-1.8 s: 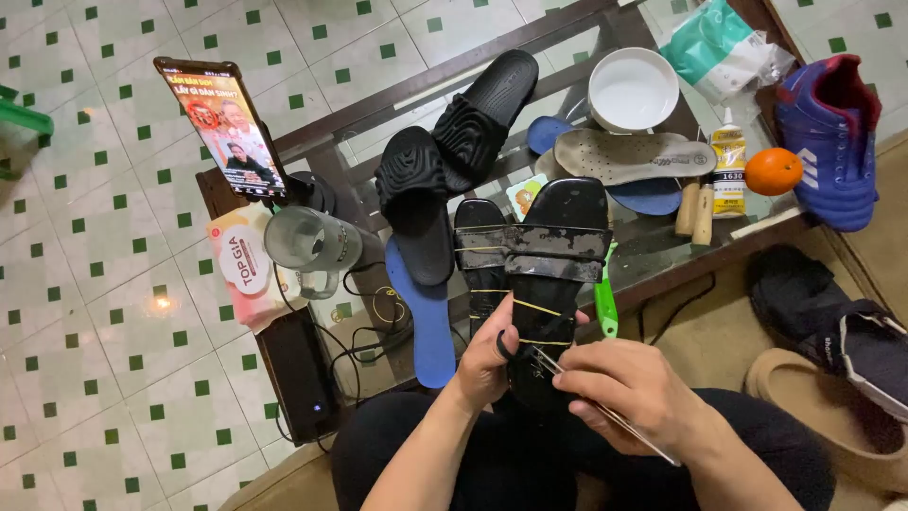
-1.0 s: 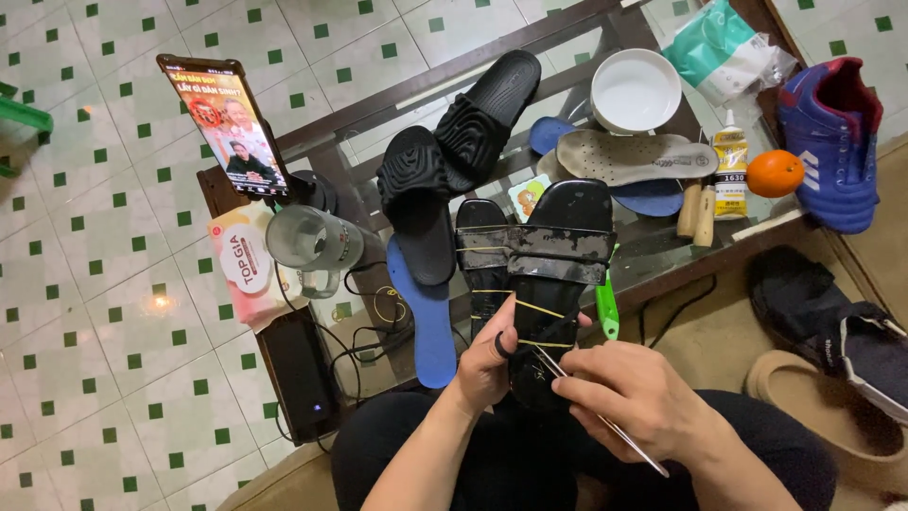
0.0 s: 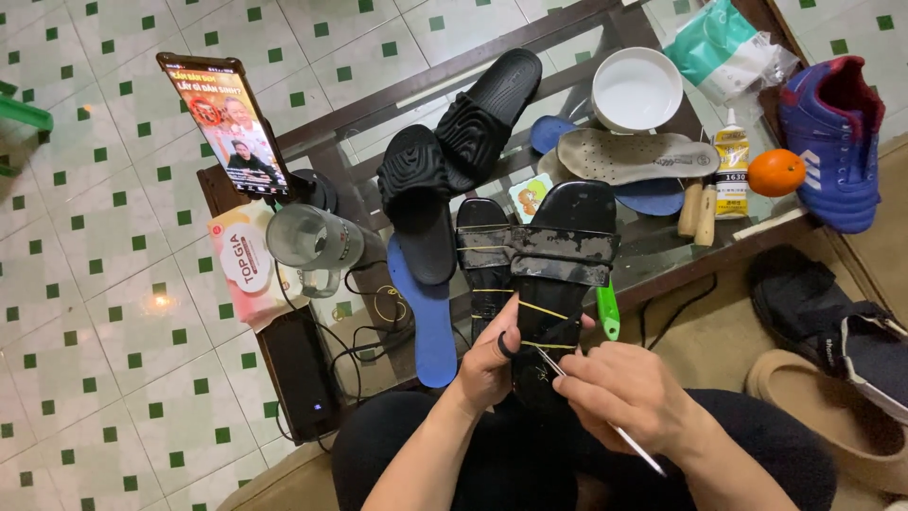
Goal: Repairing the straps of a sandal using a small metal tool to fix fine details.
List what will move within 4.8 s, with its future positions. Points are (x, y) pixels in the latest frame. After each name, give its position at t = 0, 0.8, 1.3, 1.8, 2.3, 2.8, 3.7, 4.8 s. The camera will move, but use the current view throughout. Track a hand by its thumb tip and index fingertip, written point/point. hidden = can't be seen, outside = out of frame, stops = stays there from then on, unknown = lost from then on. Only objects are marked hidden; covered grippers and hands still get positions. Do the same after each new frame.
metal tweezers: (600, 410) (598, 411) (608, 417) (595, 371) (608, 379) (626, 390) (614, 384) (616, 412)
left hand: (520, 332)/(564, 303) (513, 324)/(553, 307) (509, 332)/(564, 301) (521, 328)/(568, 297) (526, 327)/(577, 298) (510, 326)/(566, 302) (502, 327)/(562, 298) (531, 342)/(556, 299)
right hand: (571, 398)/(560, 383) (576, 402)/(549, 400) (582, 407)/(564, 388) (564, 372)/(559, 364) (577, 376)/(575, 380) (587, 382)/(575, 366) (582, 378)/(562, 368) (588, 406)/(570, 385)

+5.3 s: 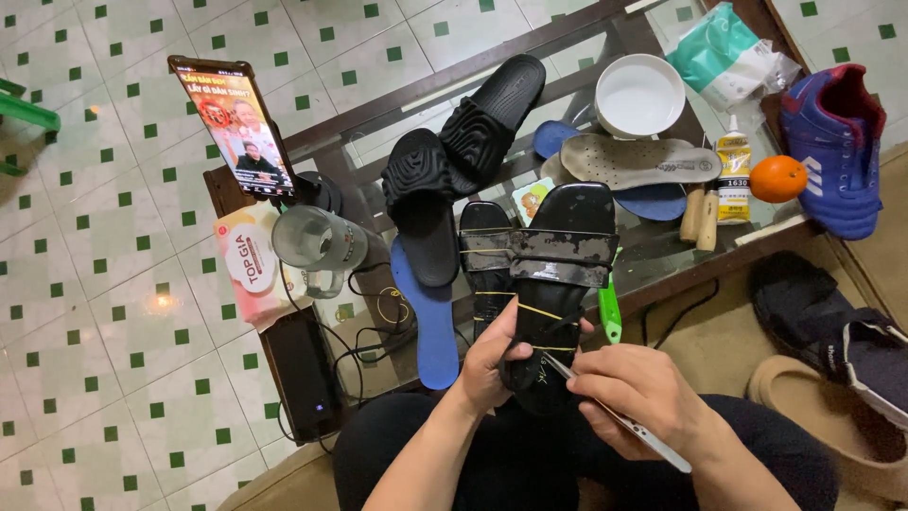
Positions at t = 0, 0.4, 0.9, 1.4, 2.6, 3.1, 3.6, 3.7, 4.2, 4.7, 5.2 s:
metal tweezers: (617, 414) (617, 399) (618, 412) (617, 418) (609, 412) (616, 432) (612, 419) (610, 418) (597, 439) (616, 420) (610, 427)
right hand: (588, 406)/(573, 385) (588, 394)/(572, 379) (586, 409)/(564, 401) (594, 415)/(575, 392) (586, 409)/(569, 391) (586, 428)/(571, 410) (590, 412)/(579, 395) (587, 415)/(578, 397) (576, 436)/(557, 426) (595, 418)/(582, 399) (584, 421)/(570, 408)

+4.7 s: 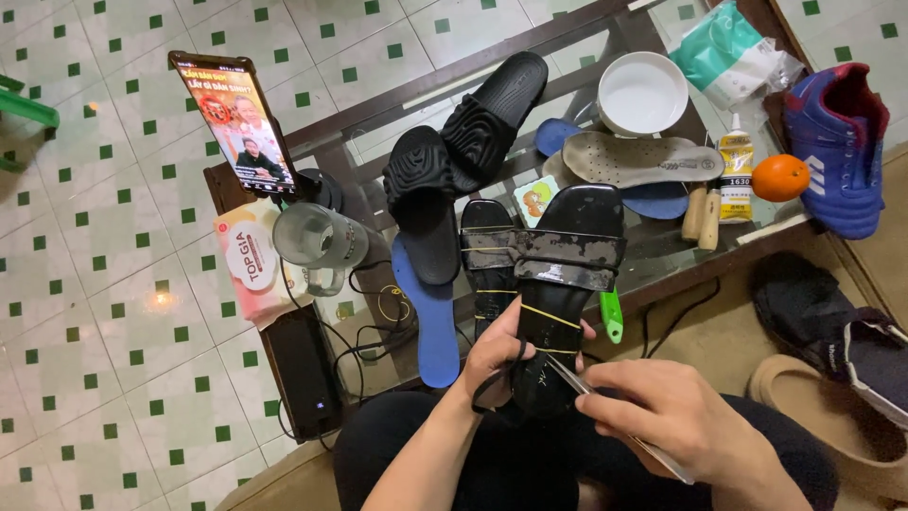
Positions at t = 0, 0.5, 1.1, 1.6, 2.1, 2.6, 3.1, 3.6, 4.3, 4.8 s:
metal tweezers: (619, 420) (613, 427) (665, 412) (631, 370) (650, 367) (642, 374) (642, 362) (625, 325) (614, 330) (622, 402)
left hand: (536, 348)/(564, 307) (538, 349)/(564, 308) (527, 361)/(564, 306) (557, 363)/(568, 294) (576, 379)/(578, 293) (567, 377)/(581, 300) (560, 383)/(587, 309) (558, 375)/(577, 302) (554, 355)/(571, 312) (538, 359)/(580, 305)
right hand: (598, 418)/(585, 399) (586, 421)/(573, 408) (646, 416)/(624, 396) (616, 364)/(601, 346) (636, 373)/(616, 355) (636, 381)/(611, 367) (623, 364)/(593, 361) (621, 324)/(592, 335) (607, 325)/(581, 335) (602, 403)/(576, 379)

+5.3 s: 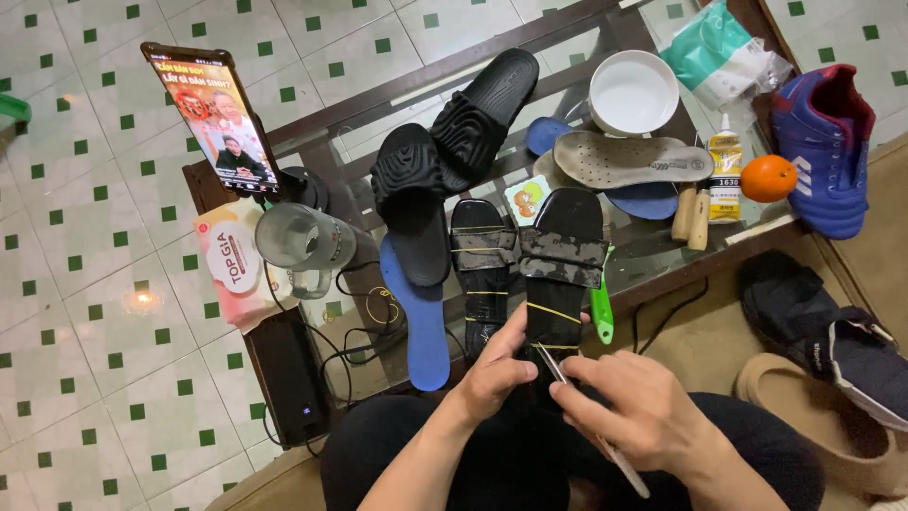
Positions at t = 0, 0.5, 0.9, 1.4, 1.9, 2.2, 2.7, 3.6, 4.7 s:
black sandal with worn grey straps and rubber bands: (556, 292) (553, 292) (555, 297) (570, 307) (574, 308) (567, 306) (562, 303) (559, 300) (555, 296)
metal tweezers: (593, 422) (578, 422) (587, 419) (620, 335) (610, 326) (647, 384) (606, 410) (652, 343) (614, 409)
right hand: (568, 414)/(559, 389) (562, 402)/(550, 391) (566, 394)/(557, 383) (602, 335)/(582, 351) (591, 326)/(574, 341) (621, 385)/(596, 371) (588, 411)/(565, 383) (638, 339)/(606, 333) (603, 411)/(576, 386)

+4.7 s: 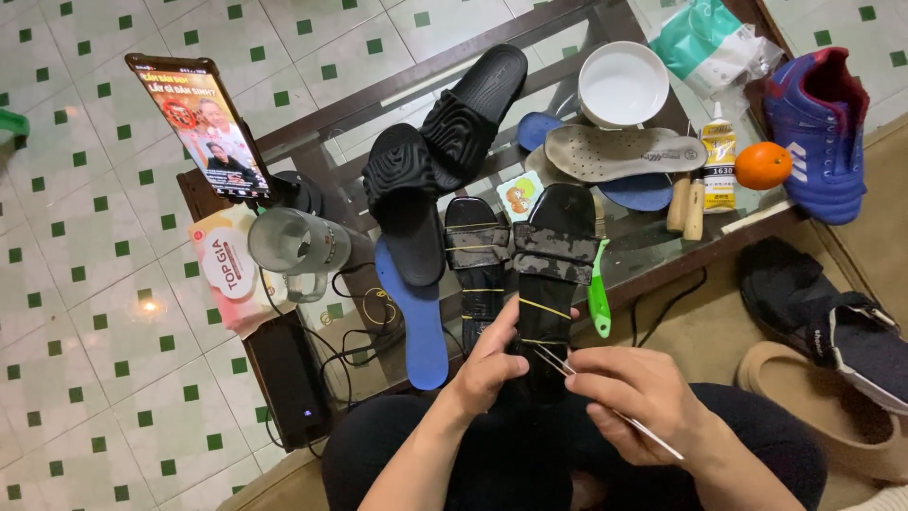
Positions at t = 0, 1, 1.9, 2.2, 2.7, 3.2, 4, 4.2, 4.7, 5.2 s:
black sandal with worn grey straps and rubber bands: (548, 291) (546, 288) (530, 275) stops
metal tweezers: (609, 403) (623, 358) (628, 399) (621, 401) (617, 380) (619, 405) (609, 417) (629, 421) (608, 415) (618, 430)
left hand: (525, 363)/(562, 302) (522, 365)/(561, 298) (527, 371)/(545, 286) stops
right hand: (598, 405)/(570, 381) (608, 357)/(580, 358) (589, 387)/(567, 375) (584, 396)/(563, 376) (578, 377)/(553, 367) (583, 397)/(565, 380) (579, 415)/(548, 406) (600, 418)/(576, 397) (580, 404)/(561, 386) (588, 427)/(566, 407)

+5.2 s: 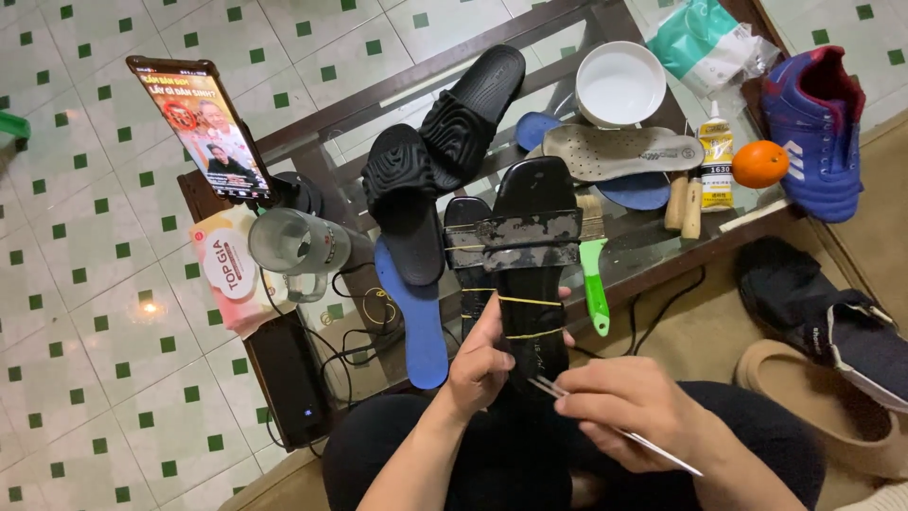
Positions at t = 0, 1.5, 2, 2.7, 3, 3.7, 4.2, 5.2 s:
metal tweezers: (616, 427) (617, 427) (618, 425) (601, 412) (597, 406) (624, 424) (604, 418) (621, 431)
left hand: (514, 362)/(545, 288) (530, 353)/(546, 295) (525, 340)/(544, 299) (488, 357)/(553, 296) (490, 363)/(555, 296) (476, 364)/(560, 298) stops
right hand: (586, 424)/(564, 405) (587, 428)/(562, 408) (590, 419)/(566, 401) (573, 403)/(556, 384) (569, 397)/(553, 381) (598, 425)/(577, 405) (583, 406)/(565, 392) (594, 436)/(581, 406)

